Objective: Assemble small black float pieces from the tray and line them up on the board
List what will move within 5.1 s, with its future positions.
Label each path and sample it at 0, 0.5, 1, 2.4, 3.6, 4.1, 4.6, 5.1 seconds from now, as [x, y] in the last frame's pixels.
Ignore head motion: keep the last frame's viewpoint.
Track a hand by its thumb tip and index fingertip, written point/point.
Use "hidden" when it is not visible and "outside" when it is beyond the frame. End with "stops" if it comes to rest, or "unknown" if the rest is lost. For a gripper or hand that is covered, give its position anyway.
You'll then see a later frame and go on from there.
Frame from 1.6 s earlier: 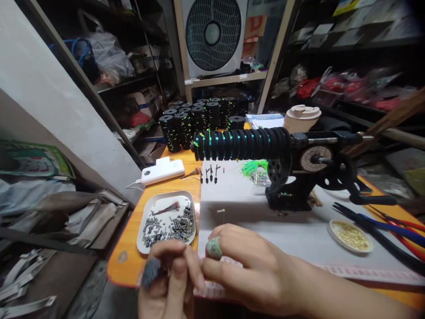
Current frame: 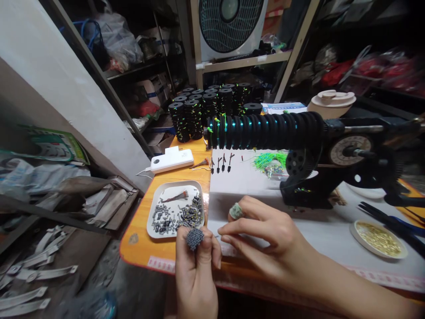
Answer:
orange-handled needle tool: [178, 196] [178, 196] [178, 196] [180, 196] [202, 227] [216, 239] [213, 237] [211, 245]
left hand: [201, 233]/[202, 249] [199, 233]/[203, 252] [210, 233]/[213, 246] [179, 195]/[179, 195] [207, 230]/[210, 236] [225, 236]/[220, 246] [217, 233]/[219, 249] [218, 240]/[214, 254]
right hand: [231, 232]/[222, 239] [231, 231]/[222, 240] [229, 233]/[219, 235] [237, 222]/[228, 225] [235, 225]/[228, 230] [239, 223]/[227, 228] [234, 233]/[234, 243] [238, 229]/[232, 240]

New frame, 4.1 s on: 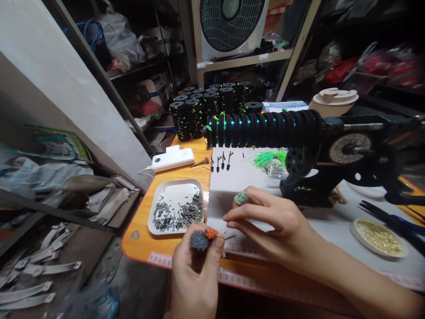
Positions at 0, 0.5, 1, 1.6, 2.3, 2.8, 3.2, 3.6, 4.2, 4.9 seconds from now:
orange-handled needle tool: [214, 235] [211, 232] [209, 240] [215, 238] [187, 193] [181, 195] stops
left hand: [223, 232]/[218, 242] [215, 229]/[217, 245] [217, 235]/[213, 249] [219, 236]/[218, 246] [185, 200]/[185, 193] [218, 218]/[224, 222] [221, 224]/[218, 224] [206, 224]/[209, 237] [205, 223]/[208, 238] [203, 227]/[203, 240]
right hand: [237, 219]/[226, 224] [232, 229]/[232, 239] [236, 226]/[230, 236] [233, 236]/[227, 244] [240, 220]/[235, 225] [232, 219]/[223, 222] [235, 224]/[231, 230] [232, 221]/[227, 229] [231, 223]/[227, 231] [233, 231]/[230, 239]

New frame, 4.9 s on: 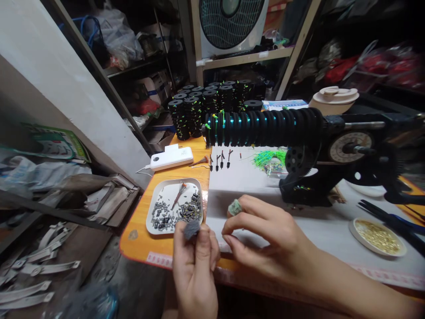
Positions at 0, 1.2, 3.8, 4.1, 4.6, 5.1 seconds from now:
left hand: [201, 227]/[202, 240] [219, 230]/[218, 228] [192, 263]/[199, 267] [173, 197]/[193, 199] [192, 201]/[195, 199] [206, 226]/[203, 217]
right hand: [232, 231]/[229, 239] [233, 227]/[227, 233] [240, 231]/[225, 230] [231, 237]/[226, 246] [233, 226]/[226, 230] [237, 238]/[239, 250]

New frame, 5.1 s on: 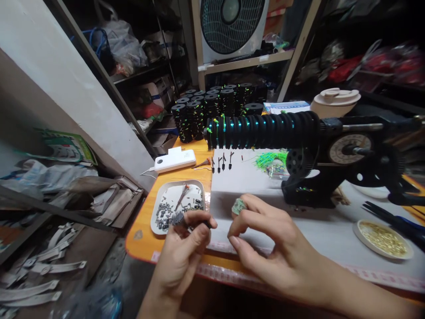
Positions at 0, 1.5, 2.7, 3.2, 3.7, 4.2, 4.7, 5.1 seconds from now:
small black float piece: [208, 224] [215, 237] hidden [245, 162] [241, 163] stops
left hand: [208, 225]/[205, 217] [212, 232]/[212, 235] [219, 232]/[219, 238] [224, 248]/[234, 273] unknown
right hand: [238, 237]/[240, 249] [241, 246]/[251, 261] [238, 237]/[234, 239] [248, 169]/[240, 168] [223, 259]/[218, 261] [230, 223]/[225, 228] [227, 223]/[222, 229] [228, 224]/[223, 232]

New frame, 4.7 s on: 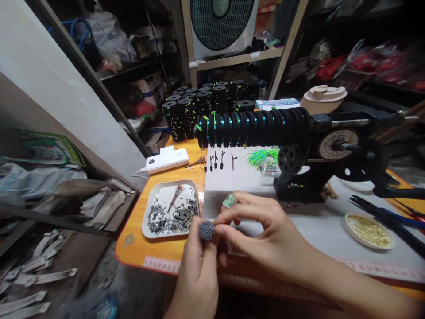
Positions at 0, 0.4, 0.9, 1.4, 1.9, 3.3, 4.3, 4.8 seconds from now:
left hand: [214, 226]/[218, 239] [195, 229]/[199, 245] [201, 251]/[203, 249] [202, 249]/[206, 250] [197, 237]/[203, 250] [186, 243]/[185, 244] [194, 252]/[194, 263] [170, 192]/[173, 194]
right hand: [219, 224]/[214, 231] [220, 225]/[215, 234] [220, 235]/[216, 246] [220, 239]/[216, 249] [224, 239]/[217, 244] [246, 177]/[238, 165] [213, 243]/[205, 242] [223, 218]/[219, 224]

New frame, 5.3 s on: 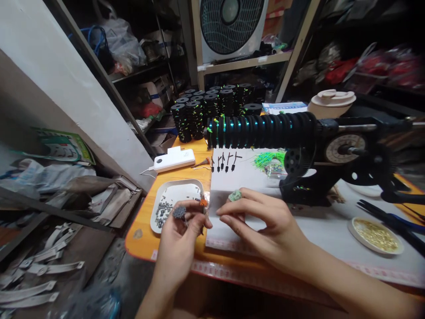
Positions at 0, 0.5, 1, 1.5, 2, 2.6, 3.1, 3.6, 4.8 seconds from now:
orange-handled needle tool: [204, 205] [216, 219] [197, 222] [204, 229] [194, 223] [209, 230] [195, 224] [199, 227] [165, 208]
left hand: [201, 208]/[200, 208] [218, 224]/[219, 226] [199, 227]/[201, 232] [205, 231]/[214, 242] [198, 225]/[206, 241] [212, 233]/[217, 243] [198, 225]/[208, 237] [202, 229]/[210, 236] [169, 207]/[166, 211]
right hand: [227, 216]/[220, 219] [227, 218]/[222, 221] [231, 216]/[225, 221] [232, 226]/[229, 235] [220, 259]/[218, 246] [232, 222]/[234, 235] [235, 229]/[225, 233] [239, 216]/[228, 225] [242, 215]/[238, 222]

